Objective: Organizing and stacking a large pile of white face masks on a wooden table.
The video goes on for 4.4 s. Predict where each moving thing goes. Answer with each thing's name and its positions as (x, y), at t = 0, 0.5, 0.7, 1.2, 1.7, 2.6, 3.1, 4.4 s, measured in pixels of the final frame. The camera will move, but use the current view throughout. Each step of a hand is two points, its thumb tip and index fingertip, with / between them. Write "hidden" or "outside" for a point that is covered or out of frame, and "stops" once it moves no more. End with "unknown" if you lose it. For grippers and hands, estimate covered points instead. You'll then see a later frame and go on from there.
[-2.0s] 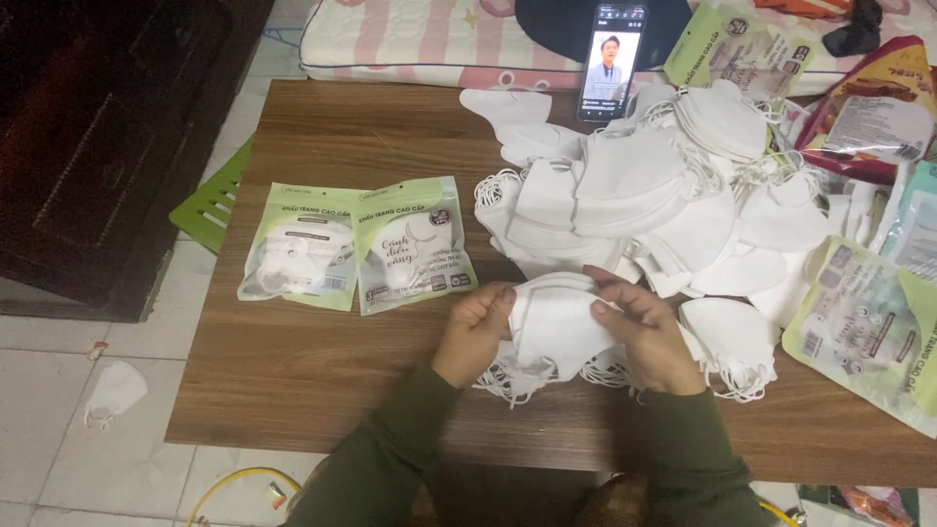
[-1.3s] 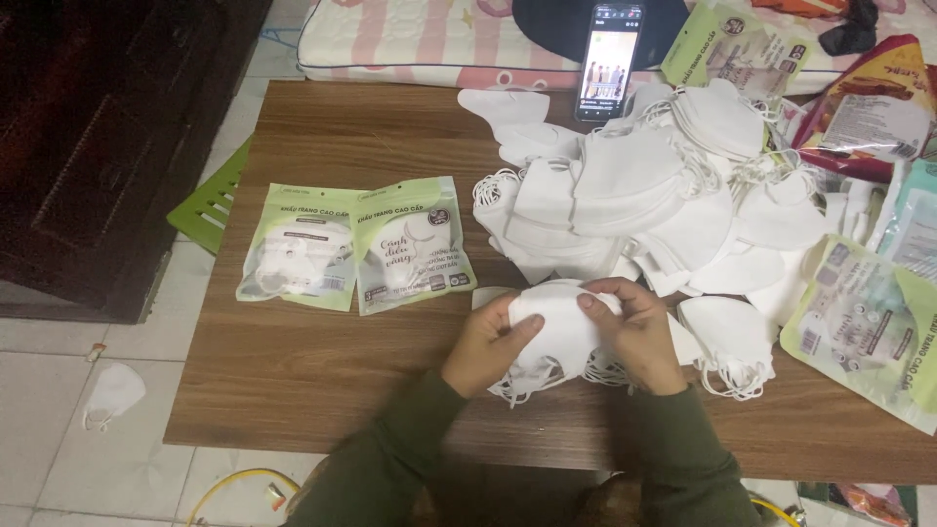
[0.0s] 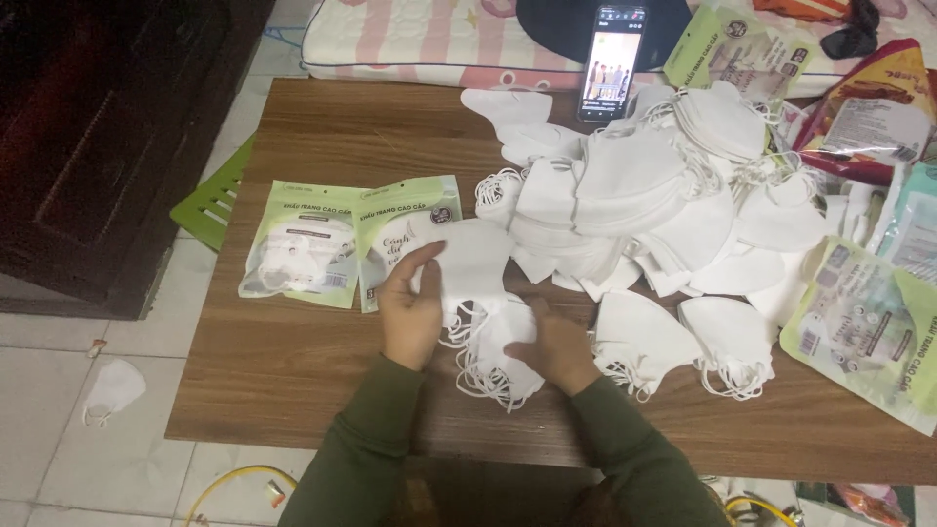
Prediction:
stack of white face masks: (461, 266) (506, 300) (520, 315) (518, 318) (532, 352) (531, 338) (531, 337) (539, 358)
stack of white face masks: (501, 351) (639, 335) (671, 330) stops
white face mask: hidden hidden hidden (634, 319) (556, 356) hidden hidden hidden
white face mask: hidden hidden hidden hidden hidden (632, 324) (632, 324) (551, 362)
left hand: (434, 264)/(443, 244) (484, 287)/(497, 273) (498, 298)/(512, 288) (505, 300)/(513, 286) (533, 313)/(538, 313) (513, 297)/(518, 300) (513, 301)/(515, 303) (540, 321)/(548, 322)
right hand: (505, 352)/(529, 309) (654, 332)/(666, 293) (655, 328)/(665, 295) (658, 310)/(667, 302) (551, 328)/(561, 314) (631, 324)/(654, 293) (633, 326)/(656, 293) (555, 322)/(557, 315)

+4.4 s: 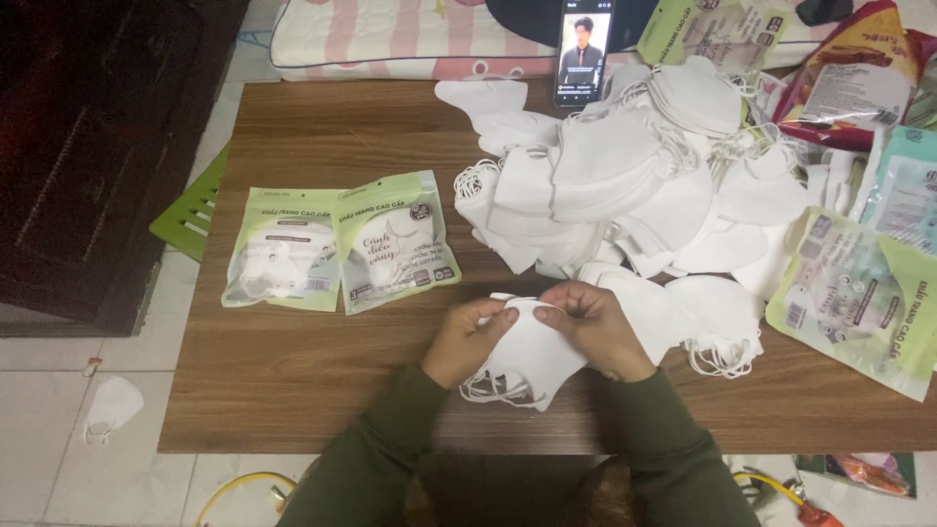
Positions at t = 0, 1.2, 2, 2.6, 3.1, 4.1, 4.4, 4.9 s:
stack of white face masks: (521, 348) (508, 324) (522, 351) (513, 330) (514, 330) (500, 327) (515, 337) (522, 343)
white face mask: hidden (614, 311) (536, 354) hidden hidden hidden hidden hidden
white face mask: hidden hidden hidden hidden (619, 311) (576, 333) (541, 339) (539, 346)
left hand: (520, 312)/(528, 312) (488, 288)/(499, 292) (523, 315)/(531, 314) (501, 301)/(510, 299) (504, 301)/(510, 301) (494, 293)/(501, 294) (502, 300)/(511, 302) (517, 312)/(521, 309)
right hand: (536, 312)/(538, 305) (628, 286)/(631, 277) (535, 315)/(537, 309) (620, 307)/(626, 279) (622, 307)/(646, 277) (578, 309)/(576, 301) (545, 310)/(546, 306) (538, 311)/(540, 307)

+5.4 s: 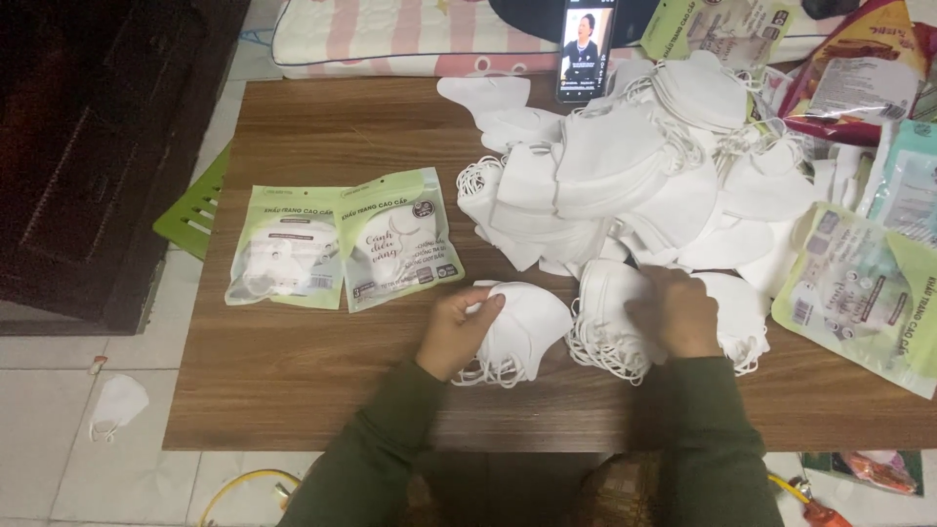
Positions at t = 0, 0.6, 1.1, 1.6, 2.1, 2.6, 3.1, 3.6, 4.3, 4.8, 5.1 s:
stack of white face masks: (518, 326) (521, 327) (519, 326) (506, 331) (524, 341) (520, 330) (529, 333) (538, 336) (520, 340) (538, 349) (534, 318)
white face mask: hidden hidden (625, 308) (559, 336) (542, 342) hidden hidden hidden hidden hidden hidden
white face mask: hidden hidden hidden hidden hidden hidden hidden (625, 309) (592, 332) (547, 346) hidden
left hand: (503, 298)/(508, 294) (504, 299)/(511, 296) (502, 297)/(509, 297) (506, 299)/(513, 296) (511, 301)/(519, 300) (511, 303)/(511, 298) (511, 302)/(511, 300) (518, 305)/(521, 303) (513, 306)/(525, 304) (536, 312)/(538, 307) (526, 295)/(527, 295)
right hand: (634, 308)/(642, 271) (642, 305)/(653, 278) (639, 296)/(647, 273) (561, 308)/(560, 301) (540, 316)/(544, 312) (605, 300)/(608, 280) (626, 311)/(639, 282) (640, 308)/(642, 294) (600, 306)/(598, 289) (540, 312)/(545, 298) (632, 305)/(644, 276)

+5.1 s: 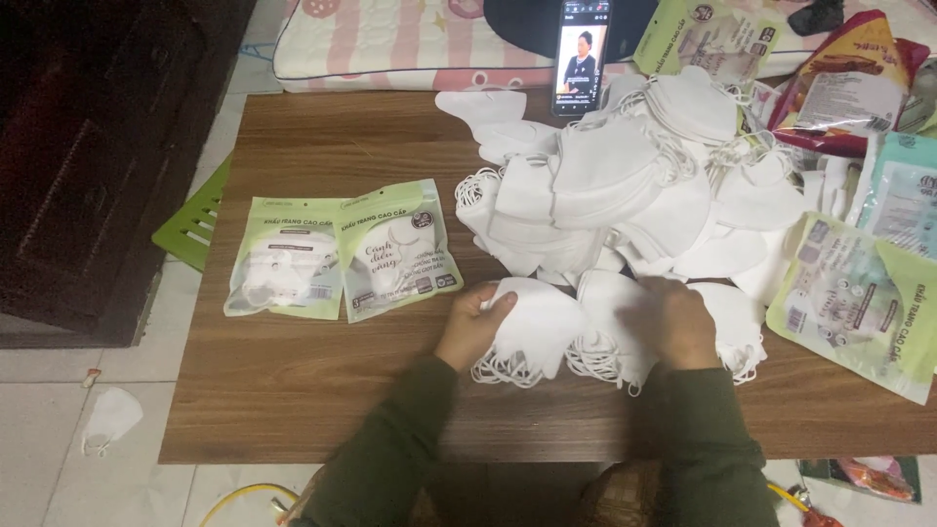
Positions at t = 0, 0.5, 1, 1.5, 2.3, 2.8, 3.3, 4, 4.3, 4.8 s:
stack of white face masks: (530, 325) (521, 317) (506, 318) (529, 329) (518, 319) (520, 318) (508, 313) (523, 331) stops
white face mask: hidden (620, 312) (570, 320) (541, 329) hidden hidden hidden hidden hidden hidden
white face mask: hidden hidden hidden hidden hidden (614, 314) (597, 297) (529, 331) (526, 329) hidden
left hand: (522, 302)/(523, 302) (495, 284)/(497, 277) (488, 280)/(504, 277) (502, 292)/(521, 292) (481, 286)/(497, 282) (481, 283)/(496, 280) (471, 278)/(483, 276) (498, 293)/(516, 300) (498, 297)/(514, 300) (487, 291)/(502, 293)
right hand: (627, 312)/(638, 283) (634, 292)/(644, 280) (584, 296)/(583, 290) (549, 306)/(553, 301) (626, 320)/(638, 286) (640, 300)/(641, 290) (637, 270)/(645, 269) (546, 304)/(553, 302) (549, 303)/(554, 294) (616, 320)/(632, 280)

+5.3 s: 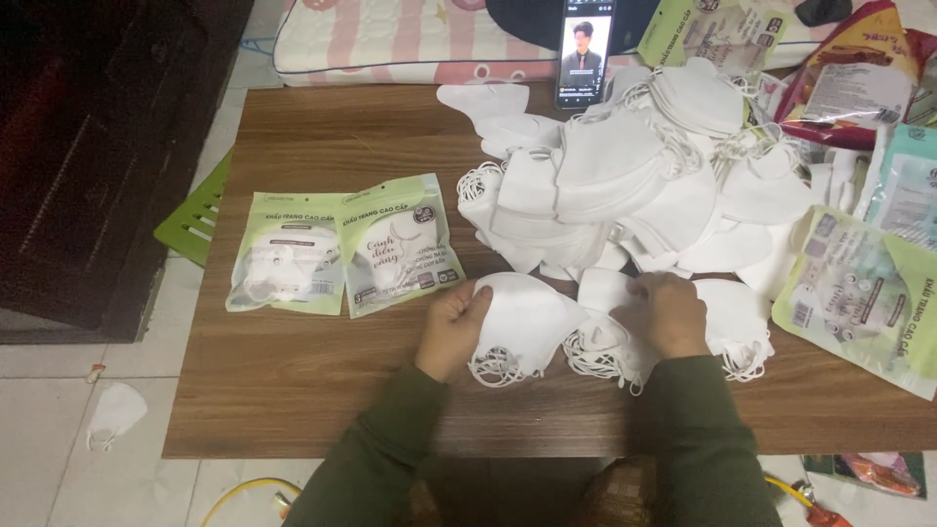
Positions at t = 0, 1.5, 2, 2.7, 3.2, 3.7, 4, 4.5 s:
white face mask: (615, 310) (632, 260) (542, 324) (531, 333) hidden hidden hidden hidden
white face mask: hidden hidden hidden hidden hidden hidden (618, 311) (617, 291)
left hand: (489, 286)/(500, 285) (486, 286)/(499, 282) (495, 290)/(505, 289) (511, 299)/(521, 298) (516, 319)/(533, 308) (502, 308)/(513, 296) (504, 307)/(512, 295) (494, 301)/(501, 292)
right hand: (622, 313)/(632, 289) (689, 255)/(694, 251) (557, 295)/(555, 291) (542, 303)/(544, 300) (533, 319)/(539, 304) (623, 314)/(648, 283) (641, 289)/(644, 277) (661, 261)/(665, 258)

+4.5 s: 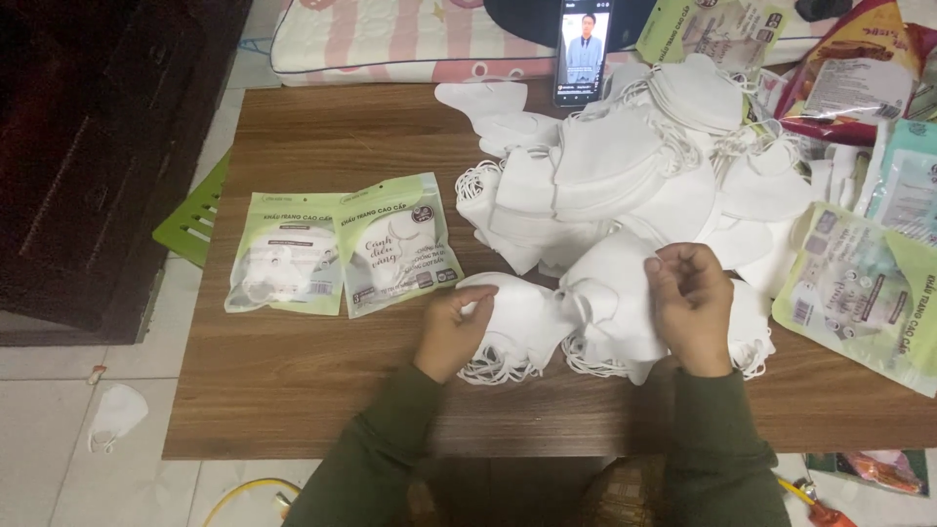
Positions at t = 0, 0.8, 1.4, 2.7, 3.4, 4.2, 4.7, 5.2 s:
stack of white face masks: (512, 324) (516, 333) (492, 310) (524, 341) (508, 323) (511, 336) (507, 344) (506, 347)
white face mask: (615, 290) (530, 348) (579, 343) (539, 350) hidden hidden hidden hidden
left hand: (492, 301)/(499, 292) (510, 307)/(514, 301) (466, 278)/(474, 277) (508, 304)/(523, 308) (482, 283)/(486, 277) (491, 298)/(499, 292) (476, 307)/(480, 301) (478, 314)/(484, 309)
right hand: (659, 260)/(662, 257) (541, 313)/(539, 307) (593, 330)/(610, 302) (541, 326)/(540, 322) (621, 316)/(633, 287) (618, 325)/(622, 303) (628, 322)/(627, 304) (610, 323)/(615, 300)

